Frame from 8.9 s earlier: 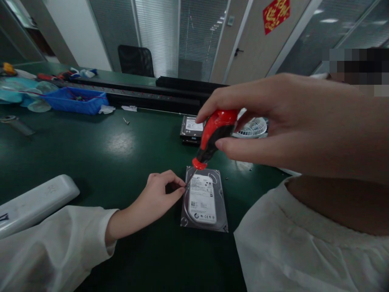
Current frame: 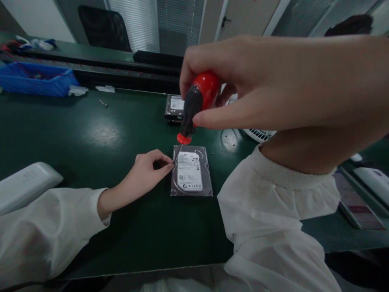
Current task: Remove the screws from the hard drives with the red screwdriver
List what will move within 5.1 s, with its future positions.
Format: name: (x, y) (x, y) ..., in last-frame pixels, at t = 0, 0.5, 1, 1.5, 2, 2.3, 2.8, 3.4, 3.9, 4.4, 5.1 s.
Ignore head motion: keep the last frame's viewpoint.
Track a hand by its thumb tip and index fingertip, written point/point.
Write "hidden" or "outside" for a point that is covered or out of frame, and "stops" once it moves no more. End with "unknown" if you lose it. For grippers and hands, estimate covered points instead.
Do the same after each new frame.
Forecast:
red and black screwdriver: (188, 124) (189, 124) (190, 125) (185, 121) (186, 121) (186, 122) (184, 123) (194, 125) (198, 125) (193, 127) (190, 121)
right hand: (194, 121)/(188, 100) (188, 103)/(186, 96) (177, 109)/(194, 113) (184, 105)/(181, 94) (188, 103)/(183, 91) (184, 98)/(182, 92) (185, 98)/(183, 93) (197, 105)/(202, 103) (207, 120)/(194, 105) (197, 109)/(202, 93) (196, 96)/(191, 82)

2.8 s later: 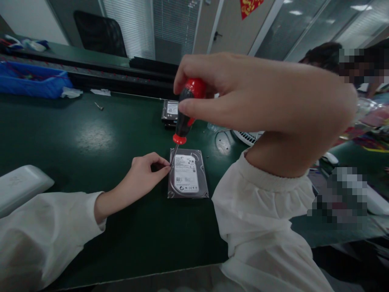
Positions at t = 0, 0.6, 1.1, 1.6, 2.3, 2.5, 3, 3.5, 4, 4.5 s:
red and black screwdriver: (183, 127) (192, 129) (195, 129) (191, 131) (188, 125) (189, 127) (189, 126) (187, 126) (187, 125) (187, 130)
right hand: (185, 104)/(182, 99) (195, 111)/(199, 109) (204, 124)/(192, 111) (195, 115)/(199, 100) (193, 103)/(188, 90) (187, 94)/(202, 94) (206, 97)/(205, 84) (208, 70)/(204, 90) (188, 101)/(191, 89) (190, 115)/(192, 101)

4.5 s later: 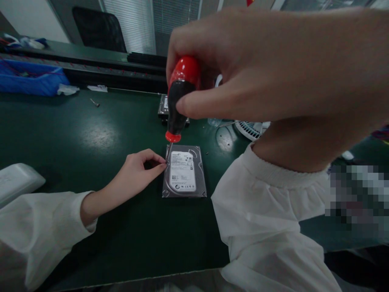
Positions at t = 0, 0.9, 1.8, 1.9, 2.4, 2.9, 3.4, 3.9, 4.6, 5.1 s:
red and black screwdriver: (176, 121) (180, 118) (178, 118) (178, 118) (183, 120) (184, 117) (182, 120) (180, 119) stops
right hand: (176, 101)/(182, 87) (180, 88)/(176, 76) (174, 87)/(177, 76) (181, 96)/(169, 76) (177, 86)/(183, 85) (188, 94)/(175, 65) (184, 51)/(165, 91) (172, 87)/(162, 58) (168, 83)/(159, 64) (183, 88)/(154, 69)

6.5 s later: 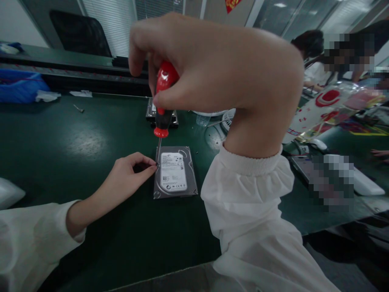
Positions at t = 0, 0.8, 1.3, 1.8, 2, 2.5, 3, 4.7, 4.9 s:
red and black screwdriver: (163, 118) (161, 119) (161, 123) (160, 120) (160, 120) (160, 121) (158, 119) hidden (165, 130)
right hand: (159, 96)/(133, 71) (167, 90)/(131, 68) (146, 87)/(128, 61) (153, 92)/(128, 68) (152, 95)/(129, 72) (148, 99)/(127, 77) (154, 102)/(133, 83) unknown

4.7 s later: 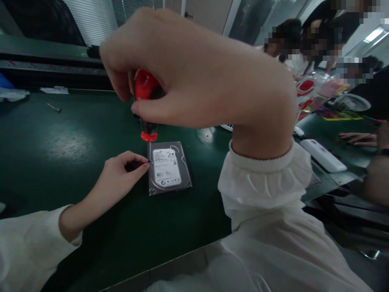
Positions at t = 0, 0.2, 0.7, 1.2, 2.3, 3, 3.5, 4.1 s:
red and black screwdriver: hidden (155, 127) (224, 139) (215, 160) stops
grey hard drive with white label: (168, 167) (168, 167) (168, 167) (168, 167) (168, 167) (157, 169) (130, 164) (123, 156)
left hand: (151, 163)/(148, 164) (151, 164)/(147, 164) (150, 164)/(148, 165) (150, 164)/(148, 165) (143, 163)/(155, 132) (137, 168)/(148, 130) (99, 151)/(108, 122) (117, 177)/(131, 163)

